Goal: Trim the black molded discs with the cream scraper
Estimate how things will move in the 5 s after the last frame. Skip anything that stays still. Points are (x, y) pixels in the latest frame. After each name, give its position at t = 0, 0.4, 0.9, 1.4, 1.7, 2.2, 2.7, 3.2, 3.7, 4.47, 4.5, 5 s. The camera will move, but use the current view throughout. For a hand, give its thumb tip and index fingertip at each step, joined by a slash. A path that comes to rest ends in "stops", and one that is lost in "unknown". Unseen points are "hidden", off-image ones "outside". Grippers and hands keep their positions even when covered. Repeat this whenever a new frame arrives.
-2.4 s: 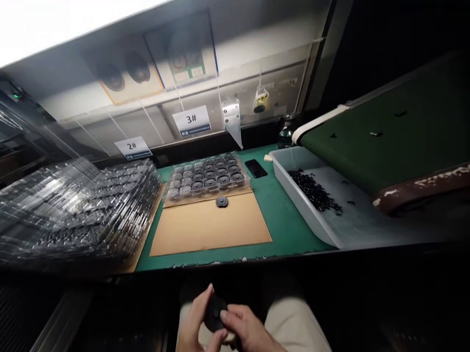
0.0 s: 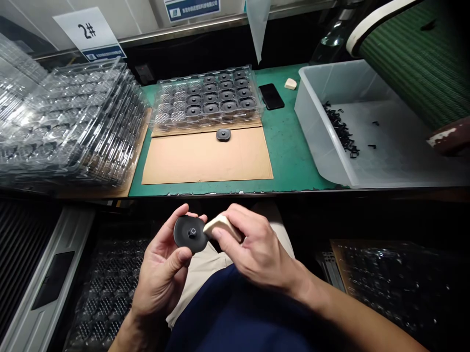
black molded disc: (191, 234) (196, 237) (189, 229) (199, 241) (193, 234) (185, 227) (197, 255) (194, 241) (182, 225) (191, 245) (192, 248) (188, 230)
cream wedge scraper: (221, 227) (210, 222) (211, 238) (213, 226) (217, 233) (214, 233) (202, 239) (206, 226) (202, 234) (202, 227) (201, 230) (205, 221)
left hand: (188, 242)/(183, 208) (182, 228)/(191, 213) (179, 229)/(179, 210) (185, 229)/(198, 218) (182, 225)/(192, 213) (174, 226)/(178, 207) (188, 233)/(204, 235) (181, 233)/(190, 219) (175, 234)/(170, 211) (179, 233)/(190, 224) (180, 234)/(193, 228) (179, 229)/(182, 215)
right hand: (217, 233)/(226, 247) (212, 228)/(209, 228) (209, 234)/(221, 246) (213, 232)/(215, 237) (216, 231)/(224, 242) (210, 234)/(221, 245) (210, 239)/(197, 236) (205, 232)/(207, 238) (200, 229)/(214, 241) (204, 230)/(205, 231) (203, 233)/(202, 231) (200, 229)/(211, 237)

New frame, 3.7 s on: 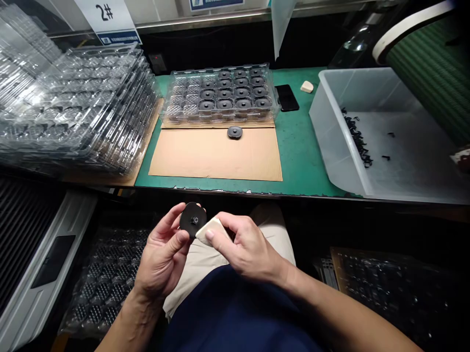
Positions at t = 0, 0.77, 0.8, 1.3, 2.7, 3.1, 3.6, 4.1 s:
black molded disc: (193, 220) (201, 241) (201, 244) (198, 225) (197, 228) (191, 221) (199, 249) (200, 226)
cream wedge scraper: (212, 231) (213, 223) (212, 226) (217, 218) (213, 221) (214, 226) (202, 232) (252, 183)
left hand: (186, 228)/(181, 205) (189, 228)/(200, 219) (191, 228)/(202, 224) (190, 223)/(192, 209) (189, 229)/(191, 212) (192, 233)/(178, 205) (189, 238)/(200, 222) (209, 232)/(200, 204)
right hand: (211, 225)/(224, 238) (215, 227)/(216, 228) (214, 229)/(212, 228) (212, 225)/(222, 234) (209, 229)/(218, 238) (210, 225)/(226, 237) (204, 236)/(206, 233) (251, 185)/(250, 193)

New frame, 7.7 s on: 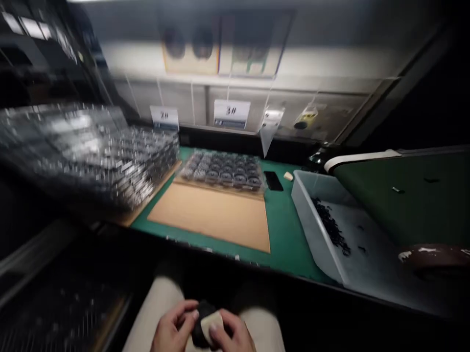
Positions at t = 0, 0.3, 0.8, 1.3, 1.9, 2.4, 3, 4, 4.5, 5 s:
black molded disc: hidden (174, 340) (140, 334) (151, 341) (160, 338) (164, 341) (166, 349) outside outside outside
cream wedge scraper: hidden (192, 342) (181, 327) (179, 349) outside outside outside outside (188, 349) outside

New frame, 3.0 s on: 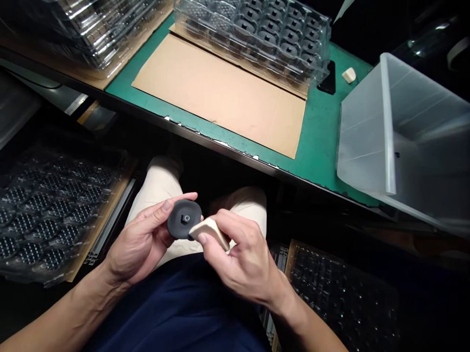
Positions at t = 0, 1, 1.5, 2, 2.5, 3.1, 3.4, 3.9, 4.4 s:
black molded disc: (184, 219) (192, 221) (192, 232) (190, 235) (190, 224) (187, 199) (185, 226) (186, 208) (182, 200)
cream wedge scraper: (209, 232) (218, 224) (210, 219) (201, 221) (206, 216) (204, 217) (199, 216) (208, 215) (208, 207)
left hand: (176, 199)/(191, 194) (188, 202)/(203, 200) (192, 205)/(210, 211) (188, 207)/(207, 213) (188, 204)/(200, 203) (184, 211)/(181, 179) (181, 205)/(196, 204) (178, 210)/(184, 188) (178, 212)/(172, 176)
right hand: (208, 227)/(210, 237) (218, 225)/(220, 235) (214, 225)/(208, 224) (211, 223)/(200, 217) (207, 219)/(205, 221) (199, 214)/(205, 229) (202, 219)/(198, 217) (201, 216)/(205, 225) (205, 209)/(207, 220)

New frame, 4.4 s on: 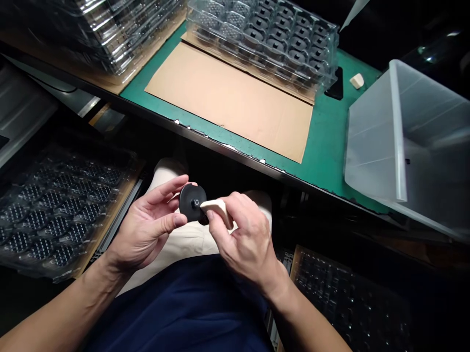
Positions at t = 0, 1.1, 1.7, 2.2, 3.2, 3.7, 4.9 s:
black molded disc: (192, 202) (211, 206) (225, 219) (227, 226) (234, 224) (232, 241) (231, 219)
cream wedge scraper: (217, 210) (289, 142) stops
left hand: (189, 214)/(184, 179) (202, 208)/(206, 184) (235, 228)/(229, 199) (244, 224)/(236, 216) (238, 241)/(236, 204) (230, 258)/(237, 218) (240, 221)/(235, 207)
right hand: (214, 212)/(216, 222) (247, 198)/(232, 209) (242, 211)/(227, 223) (244, 219)/(229, 235) (242, 219)/(227, 216) (233, 223)/(230, 236) (245, 226)/(238, 243)

